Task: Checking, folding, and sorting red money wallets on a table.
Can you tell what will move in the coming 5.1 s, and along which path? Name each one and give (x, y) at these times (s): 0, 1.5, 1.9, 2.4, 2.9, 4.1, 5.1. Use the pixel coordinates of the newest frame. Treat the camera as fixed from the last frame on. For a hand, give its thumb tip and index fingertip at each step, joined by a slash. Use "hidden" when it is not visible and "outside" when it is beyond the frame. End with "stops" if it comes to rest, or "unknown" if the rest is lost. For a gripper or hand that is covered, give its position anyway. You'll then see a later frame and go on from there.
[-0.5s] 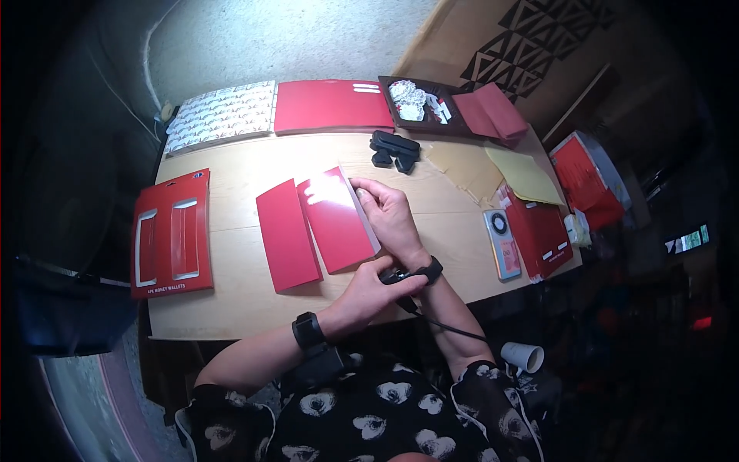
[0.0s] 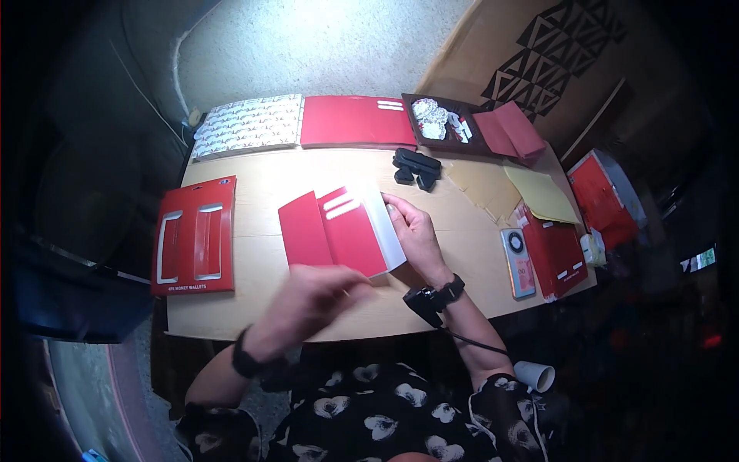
red money wallet: (306, 236) (301, 249) (321, 241) (323, 237) (312, 242) (322, 261) (322, 261)
red money wallet with white flap: (359, 234) (353, 239) (362, 231) (362, 226) (379, 202) (419, 168) (419, 168)
round white paper ornament: (433, 126) (433, 126) (433, 126) (433, 126) (433, 126) (438, 129) (375, 221)
left hand: (369, 304)/(366, 279) (328, 271)/(318, 221) (354, 253)/(344, 214) (344, 243)/(343, 209) (327, 246)/(328, 219) (326, 245)/(313, 205) (337, 250)/(331, 227)
right hand: (389, 209)/(381, 196) (349, 249)/(351, 216) (359, 239)/(363, 207) (351, 242)/(349, 214) (360, 213)/(361, 187) (438, 140)/(448, 130) (393, 220)/(389, 218)

